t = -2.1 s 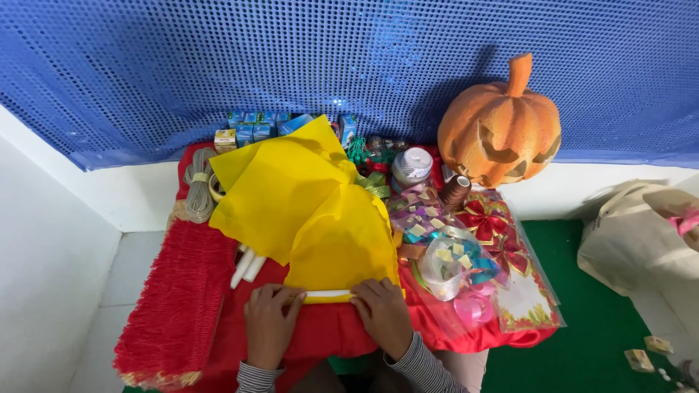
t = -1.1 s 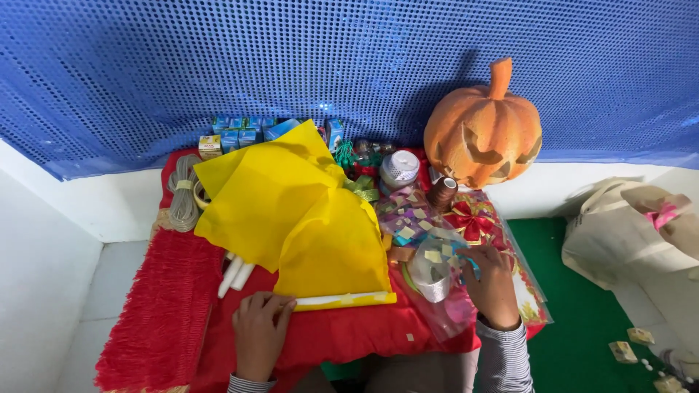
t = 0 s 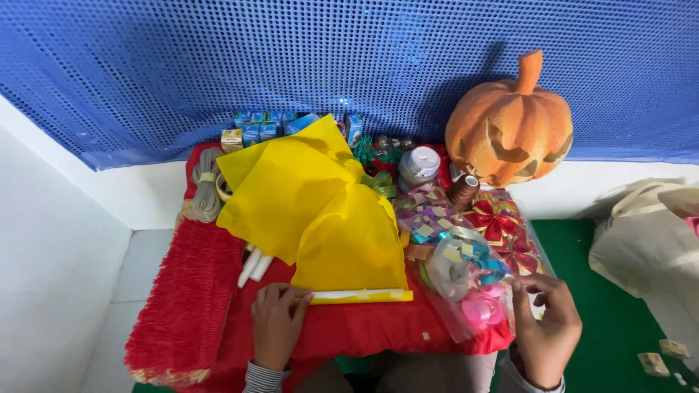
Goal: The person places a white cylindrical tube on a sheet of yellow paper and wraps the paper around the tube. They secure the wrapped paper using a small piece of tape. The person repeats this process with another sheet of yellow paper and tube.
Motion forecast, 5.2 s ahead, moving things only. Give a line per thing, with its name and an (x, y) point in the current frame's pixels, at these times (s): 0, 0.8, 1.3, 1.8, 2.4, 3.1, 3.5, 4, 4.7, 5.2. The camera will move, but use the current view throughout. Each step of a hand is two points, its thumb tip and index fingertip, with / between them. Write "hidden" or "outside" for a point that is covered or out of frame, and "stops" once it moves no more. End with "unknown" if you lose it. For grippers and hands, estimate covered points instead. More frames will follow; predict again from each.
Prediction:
small piece of tape: (510, 276) (311, 271) (312, 264) (310, 271) (306, 298) stops
left hand: (308, 298)/(305, 292) (308, 296)/(307, 291) (306, 303)/(301, 283) (300, 299)/(301, 288) (297, 300)/(302, 289) (298, 299)/(302, 289) (298, 300)/(302, 290) (297, 298)/(302, 293) (297, 300)/(293, 279) (297, 300)/(296, 280)
right hand: (519, 281)/(518, 285) (308, 295)/(314, 270) (310, 294)/(313, 264) (310, 295)/(312, 271) (310, 296)/(310, 295) (306, 296)/(312, 293) (307, 297)/(312, 285) (310, 312)/(303, 293) (325, 314)/(308, 292) (323, 320)/(308, 306)

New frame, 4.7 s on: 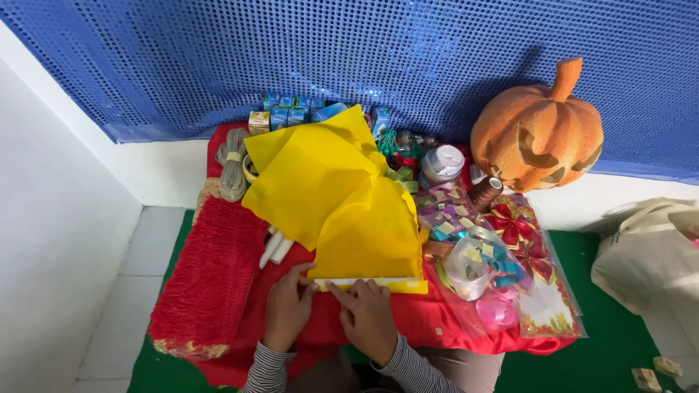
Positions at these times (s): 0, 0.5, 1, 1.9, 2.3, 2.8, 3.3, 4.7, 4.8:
left hand: (315, 286)/(313, 265) (314, 287)/(315, 267) (315, 287)/(316, 267) (323, 282)/(317, 261) (392, 279)/(384, 277) (386, 287)/(383, 284) stops
right hand: (343, 302)/(328, 280) (340, 308)/(325, 294) (337, 314)/(345, 310) (444, 278)/(437, 268) (390, 268)/(387, 251) (394, 268)/(392, 242) (425, 278)/(424, 255) (397, 302)/(396, 288) (397, 301)/(394, 287)

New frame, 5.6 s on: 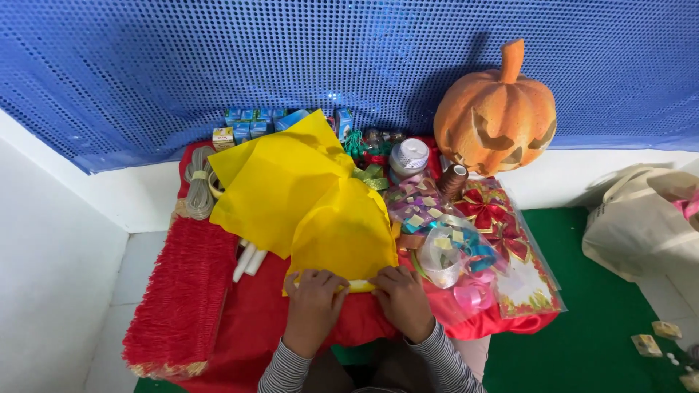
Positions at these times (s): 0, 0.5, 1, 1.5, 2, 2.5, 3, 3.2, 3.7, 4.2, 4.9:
left hand: (345, 290)/(344, 287) (362, 288)/(359, 281) (362, 282)/(358, 278) (361, 284)/(357, 281) (361, 283)/(358, 281) (361, 283)/(357, 281) (361, 282)/(357, 280) (363, 288)/(358, 281) (346, 288)/(341, 278) (341, 284)/(340, 280) (341, 286)/(340, 266)
right hand: (375, 289)/(370, 279) (376, 290)/(370, 279) (384, 300)/(369, 278) (413, 311)/(392, 282) (409, 309)/(393, 286) (404, 300)/(392, 279) (373, 289)/(371, 271) (376, 286)/(372, 277) (372, 284)/(370, 277) (370, 283)/(369, 271) (372, 272)/(366, 263)

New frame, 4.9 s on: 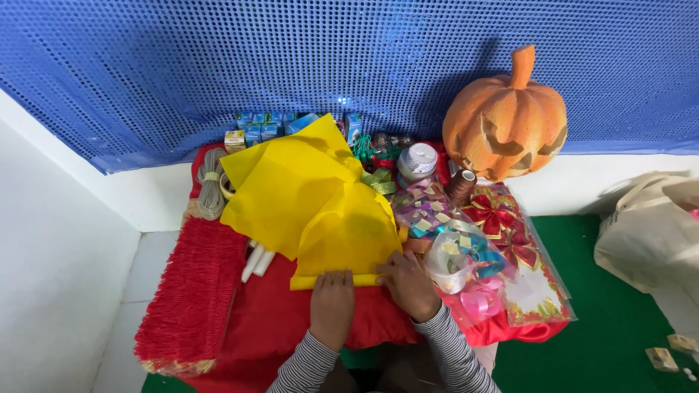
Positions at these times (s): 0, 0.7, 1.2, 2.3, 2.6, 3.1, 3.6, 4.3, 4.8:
yellow paper sheet: (348, 237) (348, 258) (349, 256) (349, 258) (348, 257) stops
left hand: (349, 289)/(347, 269) (351, 309)/(346, 300) (328, 314)/(329, 295) (318, 316)/(309, 300) (317, 314)/(309, 300) (353, 314)/(352, 300) (356, 306)/(355, 294) (354, 303)/(354, 292) (357, 299)/(350, 285)
right hand: (380, 275)/(374, 267) (384, 295)/(378, 288) (384, 294)/(378, 288) (384, 292)/(381, 293) (384, 293)/(380, 291) (384, 293)/(380, 291) (412, 275)/(405, 263) (389, 298)/(386, 295) (374, 297)/(369, 290)

